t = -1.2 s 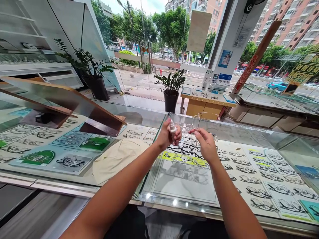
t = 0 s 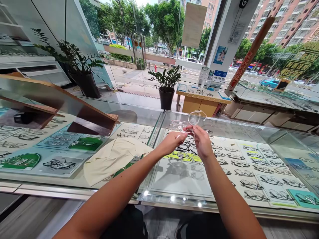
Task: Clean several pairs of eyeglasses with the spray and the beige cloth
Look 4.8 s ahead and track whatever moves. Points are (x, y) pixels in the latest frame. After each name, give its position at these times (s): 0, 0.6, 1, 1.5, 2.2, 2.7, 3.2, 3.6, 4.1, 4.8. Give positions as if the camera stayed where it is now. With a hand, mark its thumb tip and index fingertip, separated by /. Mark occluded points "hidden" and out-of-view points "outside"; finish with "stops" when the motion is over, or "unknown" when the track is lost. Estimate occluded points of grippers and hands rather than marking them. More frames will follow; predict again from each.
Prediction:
small clear spray bottle: (178, 137) (155, 117) (143, 117) (145, 119) (145, 123) stops
beige cleaning cloth: (111, 159) (111, 159) (111, 159) (111, 159) (120, 157) (119, 160) (117, 162) (116, 165) (113, 169) (37, 213)
thin wire-frame eyeglasses: (193, 122) (194, 122) (191, 123) (190, 125) (189, 126) (188, 127) (186, 128) (186, 129) (187, 128) (189, 126)
left hand: (187, 133)/(178, 144) (160, 120)/(158, 119) (148, 121)/(145, 118) (148, 124)/(145, 119) (110, 156)/(102, 150) unknown
right hand: (193, 127)/(187, 129) (194, 127)/(187, 128) (191, 128)/(185, 130) (189, 130)/(184, 131) (190, 131)/(184, 133) (188, 132)/(183, 134) stops

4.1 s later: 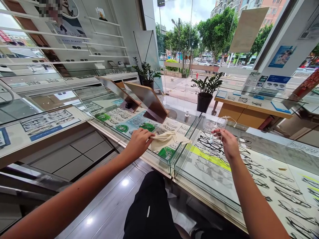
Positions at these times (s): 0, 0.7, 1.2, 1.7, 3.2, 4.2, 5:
beige cleaning cloth: (167, 139) (164, 129) (173, 139) (173, 151) (187, 154) (191, 150) (194, 148)
thin wire-frame eyeglasses: (221, 126) (223, 125) (224, 125) (221, 125) (210, 142) (215, 141) (218, 136)
left hand: (153, 138)/(155, 138) (175, 100)/(174, 105) (173, 117)/(170, 121) (176, 140)/(175, 140) (200, 149)/(197, 149) (205, 142)/(200, 144) (201, 138)/(194, 140)
right hand: (220, 130)/(215, 132) (222, 130)/(216, 131) (221, 130)/(216, 131) (220, 130)/(215, 131) (210, 143)/(203, 144) (216, 139)/(210, 140) (219, 137)/(212, 139)

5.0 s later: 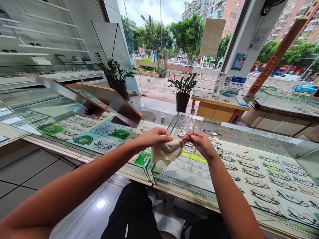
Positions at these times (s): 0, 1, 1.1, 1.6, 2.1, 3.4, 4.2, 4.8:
beige cleaning cloth: (167, 151) (172, 151) (170, 153) (163, 149) (178, 133) (177, 134) (176, 136) (180, 133)
thin wire-frame eyeglasses: (189, 135) (193, 132) (191, 132) (194, 125) (190, 136) (187, 134) (185, 129) (186, 130)
left hand: (175, 140)/(170, 142) (165, 149)/(163, 144) (169, 148)/(168, 147) (167, 131)/(161, 138) (182, 127)/(174, 125) (183, 121)/(184, 122) (184, 122)/(180, 126) (186, 123)/(186, 119)
right hand: (190, 136)/(184, 139) (194, 133)/(188, 136) (193, 134)/(187, 137) (197, 131)/(191, 133) (191, 131)/(186, 134) (189, 130)/(185, 134) (185, 131)/(181, 135) (185, 131)/(181, 135)

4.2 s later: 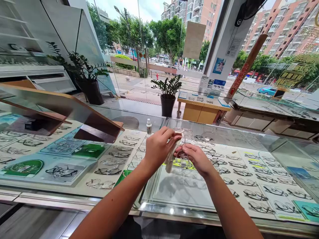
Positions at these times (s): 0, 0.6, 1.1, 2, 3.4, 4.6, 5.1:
beige cleaning cloth: (171, 154) (175, 148) (183, 133) (184, 135) (184, 136) (182, 136) (176, 137)
thin wire-frame eyeglasses: (181, 144) (182, 145) (183, 143) (183, 148) (182, 148) (181, 146) (187, 139)
left hand: (179, 135)/(174, 139) (182, 136)/(180, 129) (180, 132)/(174, 133) (183, 137)/(181, 141) (185, 140)/(183, 135) (179, 131)/(181, 142) (173, 127)/(177, 131)
right hand: (182, 147)/(176, 151) (182, 147)/(176, 151) (184, 145)/(179, 148) (183, 146)/(176, 148) (184, 146)/(180, 147) (181, 148)/(178, 149) (192, 146)/(187, 147)

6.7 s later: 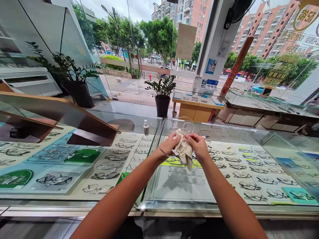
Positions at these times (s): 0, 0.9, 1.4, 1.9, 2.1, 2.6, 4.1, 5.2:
beige cleaning cloth: (183, 149) (185, 153) (183, 157) (185, 151) (185, 151) (186, 150) (181, 148) (179, 137)
thin wire-frame eyeglasses: (185, 133) (186, 133) (186, 133) (185, 132) (185, 133) (185, 133) (191, 128) (178, 147)
left hand: (182, 135)/(182, 137) (183, 139)/(187, 140) (188, 143)/(180, 142) (189, 144)/(184, 153) (189, 149)/(186, 150) (188, 142)/(185, 149) (183, 137)/(182, 143) (182, 135)/(181, 139)
right hand: (185, 137)/(184, 138) (189, 135)/(187, 137) (187, 136)/(186, 139) (187, 136)/(186, 139) (186, 136)/(185, 140) (186, 136)/(184, 139) (193, 132)/(192, 135) (180, 145)/(181, 147)

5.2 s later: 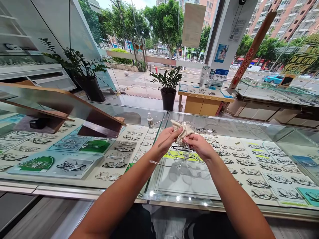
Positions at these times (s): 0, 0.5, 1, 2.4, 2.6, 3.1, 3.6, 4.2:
beige cleaning cloth: (182, 131) (181, 131) (181, 130) (178, 151) (181, 149) (180, 128) (186, 134) (185, 133)
thin wire-frame eyeglasses: (181, 141) (182, 142) (182, 142) (184, 135) (179, 133) (187, 114) (193, 121) (193, 122)
left hand: (185, 129)/(185, 133) (187, 134)/(185, 129) (186, 133)/(184, 127) (176, 136)/(181, 144) (178, 138)/(179, 143) (182, 130)/(185, 126) (185, 132)/(190, 137) (192, 138)/(191, 134)
right hand: (183, 139)/(184, 141) (182, 140)/(183, 143) (181, 140)/(182, 142) (192, 142)/(194, 147) (186, 134)/(189, 140) (187, 123)/(186, 123) (194, 128)/(193, 129) (191, 128)/(192, 129)

